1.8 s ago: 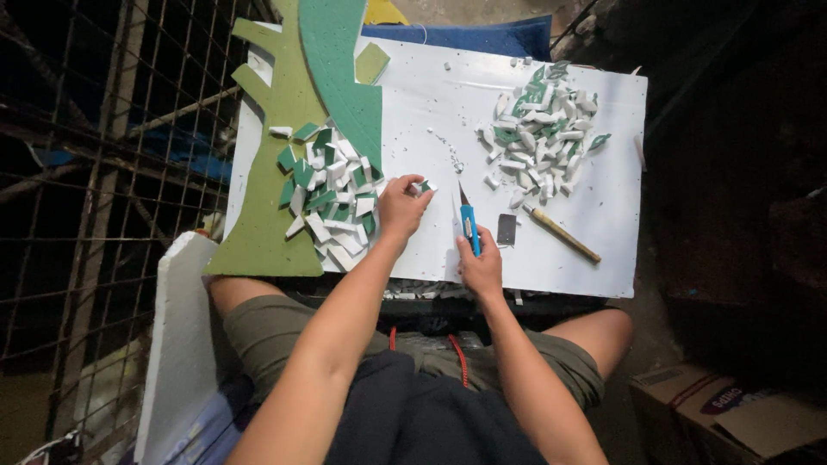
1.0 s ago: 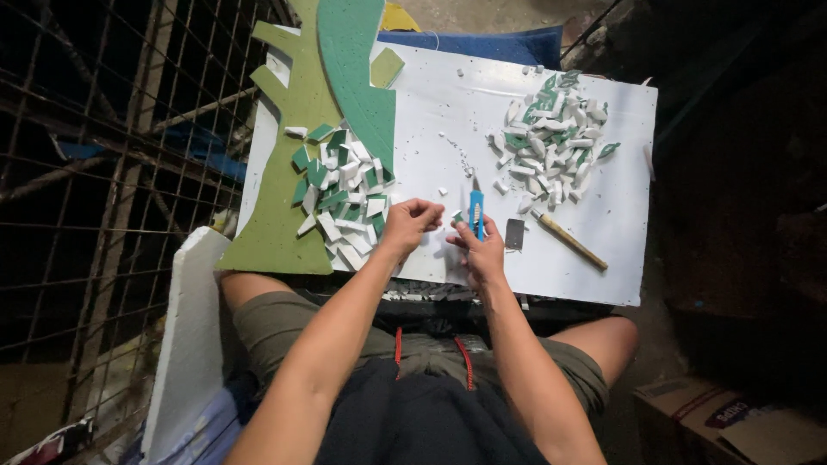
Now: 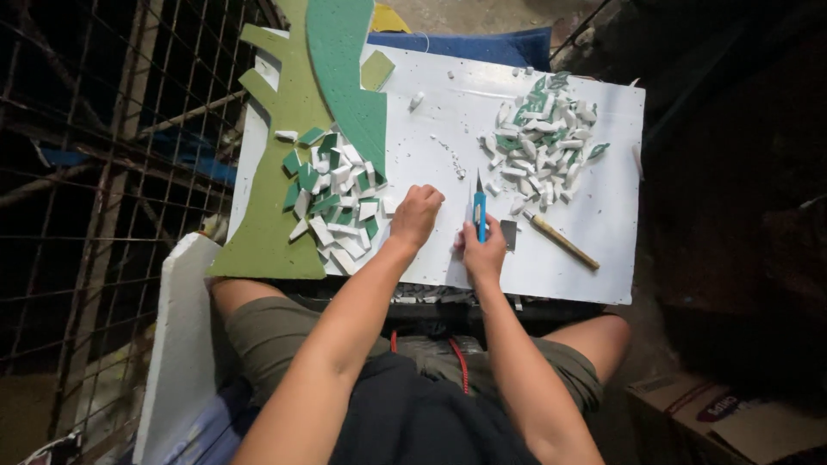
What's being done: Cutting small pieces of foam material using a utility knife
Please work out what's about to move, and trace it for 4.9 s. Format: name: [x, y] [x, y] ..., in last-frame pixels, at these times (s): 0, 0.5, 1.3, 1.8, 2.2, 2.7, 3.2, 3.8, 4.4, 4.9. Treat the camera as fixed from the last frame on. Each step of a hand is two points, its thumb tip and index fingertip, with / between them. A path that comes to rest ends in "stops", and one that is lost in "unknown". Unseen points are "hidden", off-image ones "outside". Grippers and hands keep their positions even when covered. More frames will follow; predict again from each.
blue utility knife: [479, 212] [481, 176] [454, 275] [464, 228] [455, 216] [443, 219] [440, 217] stops
green-and-white foam leaf piece: [389, 204] [389, 204] [389, 204] [400, 208] [427, 195] [427, 191] stops
left hand: [436, 205]/[439, 203] [418, 191]/[423, 183] [406, 301]/[413, 292] [396, 216]/[393, 211] [426, 192]/[428, 194] [423, 192]/[424, 180] stops
right hand: [464, 222]/[476, 214] [471, 192]/[478, 185] [445, 293]/[446, 287] [459, 242]/[458, 238] [452, 234]/[456, 217] [442, 242]/[445, 213] stops

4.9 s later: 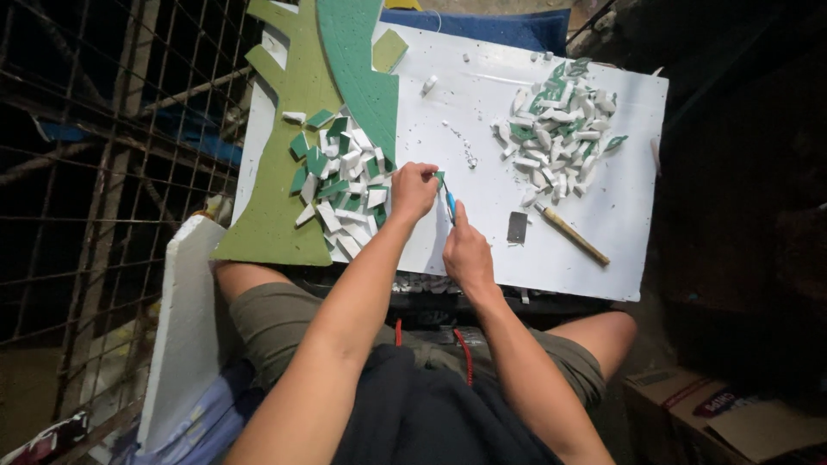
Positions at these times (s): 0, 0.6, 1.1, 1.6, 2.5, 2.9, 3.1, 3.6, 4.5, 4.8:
blue utility knife: [451, 205] [448, 206] [457, 228] [471, 175] [465, 204] [448, 203] [446, 203] [456, 206] stops
right hand: [455, 232]/[456, 201] [452, 234]/[455, 204] [459, 254]/[462, 221] [454, 190]/[461, 184] [465, 226]/[471, 201] [448, 227]/[452, 194] [447, 228]/[450, 193] [456, 229]/[462, 197] stops

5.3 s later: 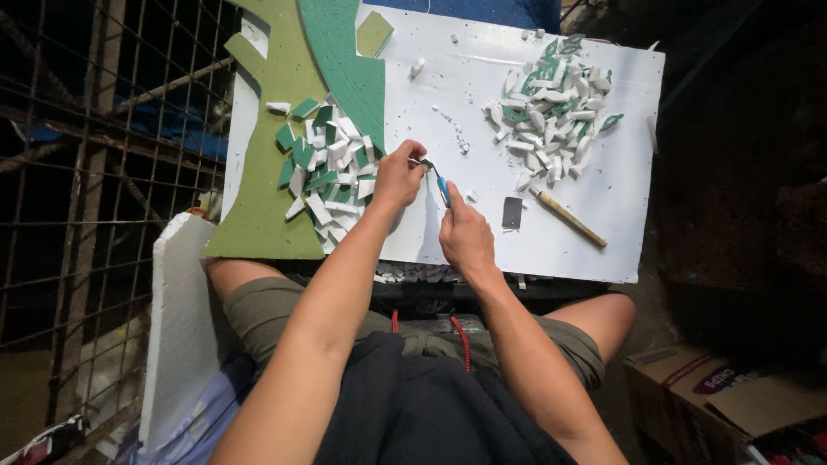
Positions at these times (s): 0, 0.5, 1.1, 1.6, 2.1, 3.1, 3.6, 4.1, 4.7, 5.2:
blue utility knife: [443, 191] [441, 188] [442, 187] [442, 192] [448, 192] [457, 190] [465, 167] [476, 183] [486, 184] [463, 212]
green-and-white foam leaf piece: [426, 163] [424, 162] [425, 161] [425, 160] [426, 160] [425, 160] [440, 183] [449, 196] [447, 185] [440, 171]
left hand: [424, 167]/[424, 153] [424, 168]/[423, 154] [426, 168]/[423, 153] [427, 166]/[424, 153] [427, 167]/[424, 154] [425, 168]/[424, 154] [440, 188]/[446, 171] [447, 197]/[457, 182] [445, 188]/[450, 167] [438, 176]/[438, 160]
right hand: [449, 213]/[446, 183] [447, 210]/[444, 182] [444, 207]/[443, 179] [448, 216]/[447, 186] [448, 209]/[452, 187] [451, 203]/[457, 187] [445, 185]/[462, 170] [454, 200]/[473, 186] [459, 199]/[480, 186] [452, 237]/[466, 199]

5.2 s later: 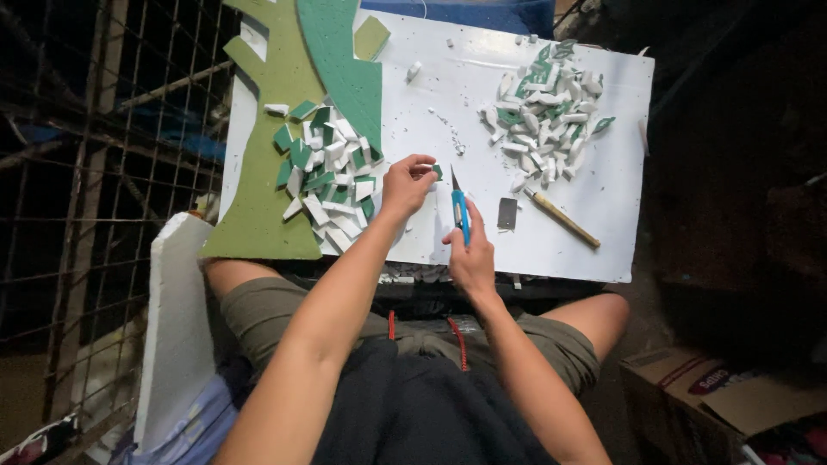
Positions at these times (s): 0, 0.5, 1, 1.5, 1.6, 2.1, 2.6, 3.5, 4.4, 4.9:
blue utility knife: [460, 211] [450, 200] [446, 197] [437, 190] [437, 190] [438, 190] [438, 190] [447, 193] stops
right hand: [449, 235]/[462, 199] [448, 225]/[456, 190] [445, 224]/[451, 187] [437, 219]/[442, 181] [437, 219]/[443, 181] [439, 219]/[443, 181] [438, 217]/[443, 180] [448, 203]/[457, 180] stops

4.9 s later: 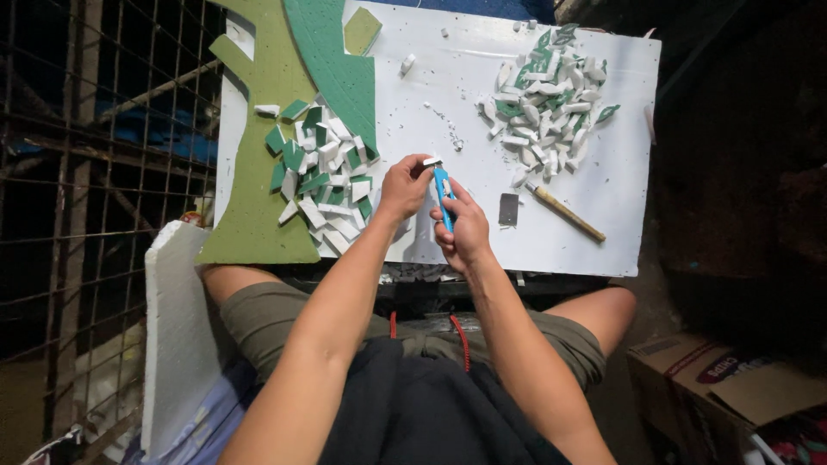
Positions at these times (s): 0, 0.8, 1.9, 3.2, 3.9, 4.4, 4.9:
right hand: [447, 198]/[450, 179] [450, 199]/[452, 179] [444, 203]/[450, 177] [442, 198]/[447, 176] [446, 217]/[449, 179] stops

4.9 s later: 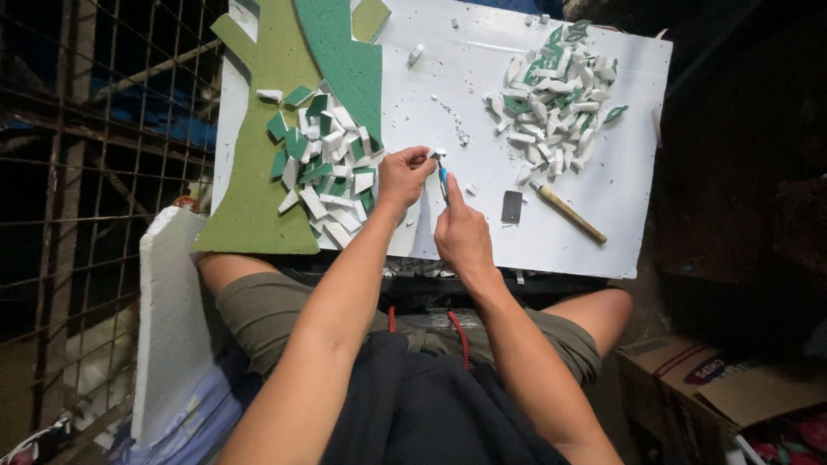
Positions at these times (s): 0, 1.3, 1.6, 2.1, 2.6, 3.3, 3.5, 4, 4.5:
blue utility knife: [445, 182] [474, 189] [471, 185] [470, 187] [479, 160] [365, 145] [410, 153] [481, 157] [461, 187]
green-and-white foam leaf piece: [437, 154] [429, 141] [427, 79] [439, 76] stops
green-and-white foam diamond: [363, 182] [363, 182] [363, 182] [363, 182] [363, 182] [382, 182] [387, 182] [439, 191] [440, 161]
left hand: [433, 162]/[430, 152] [430, 145]/[429, 143] [421, 83]/[420, 82] [444, 107]/[446, 121] [664, 402]/[614, 340] [387, 178]/[383, 201] [364, 180]/[364, 179] [430, 187]/[434, 170] [436, 159]/[433, 149]
right hand: [448, 211]/[447, 174] [458, 202]/[469, 191] [458, 203]/[466, 191] [458, 204]/[466, 191] [460, 175]/[469, 170] [371, 178]/[380, 174] [384, 180]/[403, 174] [446, 188]/[467, 173] [455, 213]/[465, 180]

